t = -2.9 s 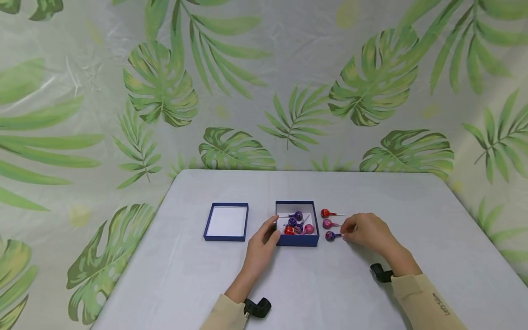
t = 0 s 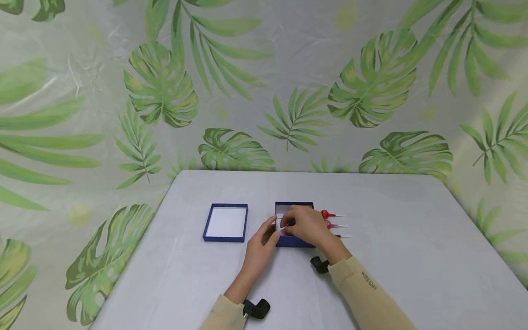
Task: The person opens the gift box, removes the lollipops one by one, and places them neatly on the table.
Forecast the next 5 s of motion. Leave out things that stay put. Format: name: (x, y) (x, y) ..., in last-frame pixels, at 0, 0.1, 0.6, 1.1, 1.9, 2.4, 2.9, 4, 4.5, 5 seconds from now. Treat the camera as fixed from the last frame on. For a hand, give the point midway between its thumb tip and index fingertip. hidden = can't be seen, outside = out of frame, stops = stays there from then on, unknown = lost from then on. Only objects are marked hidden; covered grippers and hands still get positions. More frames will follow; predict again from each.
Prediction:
purple lollipop: hidden hidden hidden (295, 224) (295, 220) (302, 218) (313, 221) (329, 235) (330, 245) (330, 249)
right hand: (286, 228) (287, 227) (294, 223) (299, 219) (303, 217) (310, 216) (323, 217) (340, 230) (340, 240) (344, 245)

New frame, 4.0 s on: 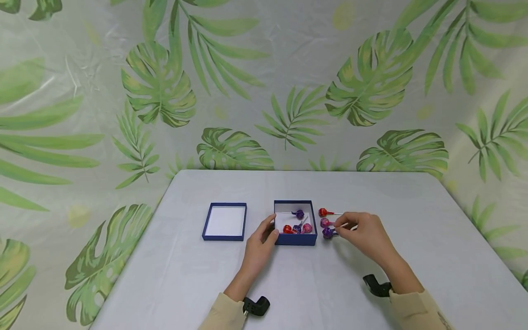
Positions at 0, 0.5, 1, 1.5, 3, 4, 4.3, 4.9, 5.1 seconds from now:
purple lollipop: (328, 233) (328, 243) (328, 246) stops
right hand: (338, 227) (338, 238) (342, 243) (344, 244) (344, 237) (309, 212) (301, 210) (291, 211) (291, 211)

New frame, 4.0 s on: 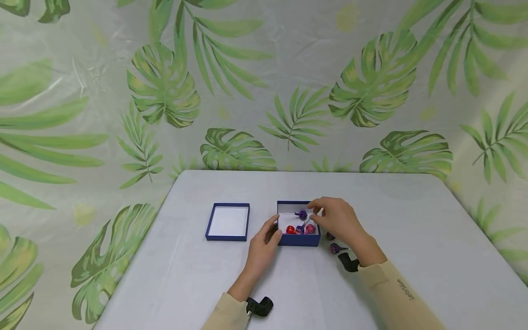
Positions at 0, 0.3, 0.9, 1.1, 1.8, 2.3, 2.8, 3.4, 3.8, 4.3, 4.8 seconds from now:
purple lollipop: (303, 215) (303, 215) hidden hidden hidden (293, 213) (293, 213) (300, 208) (308, 208) (316, 213) (323, 220)
right hand: (312, 212) (304, 210) (294, 211) (294, 212) (296, 214) (296, 213) (297, 210) (306, 207) (316, 207) (324, 210) (331, 217)

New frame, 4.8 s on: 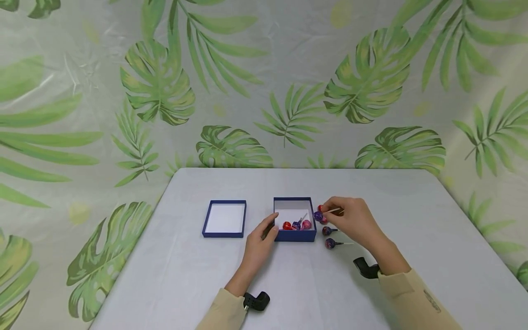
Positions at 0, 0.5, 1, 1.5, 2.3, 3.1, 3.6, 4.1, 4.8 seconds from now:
purple lollipop: (318, 216) (325, 226) (329, 239) (331, 253) (332, 257) stops
right hand: (326, 213) (334, 224) (339, 237) (341, 249) (342, 254) (344, 257) (346, 257) (343, 240) (318, 219)

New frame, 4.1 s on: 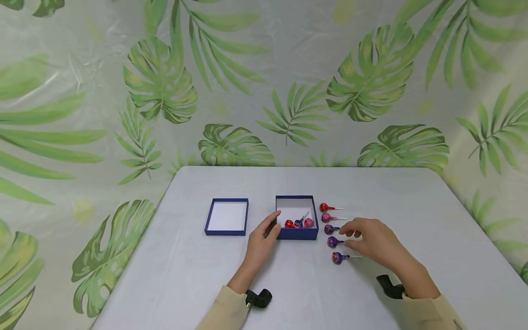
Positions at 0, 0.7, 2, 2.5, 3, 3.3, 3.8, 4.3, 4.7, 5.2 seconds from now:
red lollipop: (289, 224) (289, 224) (289, 224) (287, 218) (286, 215) (287, 210) (297, 205) (310, 203) (321, 201) (330, 203)
right hand: (345, 238) (320, 218) (291, 222) (289, 221) (289, 214) (291, 210) (301, 205) (314, 205) (327, 201) (335, 202)

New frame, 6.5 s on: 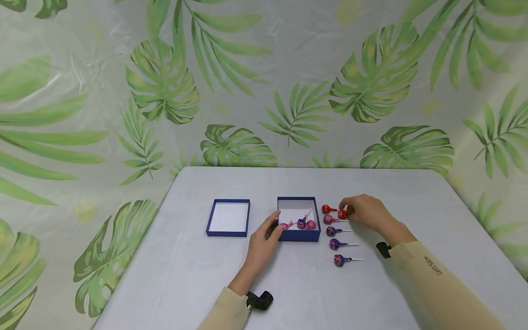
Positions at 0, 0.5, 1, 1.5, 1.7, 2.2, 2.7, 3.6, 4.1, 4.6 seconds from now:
blue and pink lollipop: (301, 224) (301, 224) (301, 224) (301, 224) (301, 224) (301, 224) (301, 224) (300, 223) (296, 220) (293, 211)
right hand: (347, 213) (346, 212) (346, 212) (345, 210) (343, 208) (329, 204) (308, 212) (303, 223) (301, 220) (297, 213)

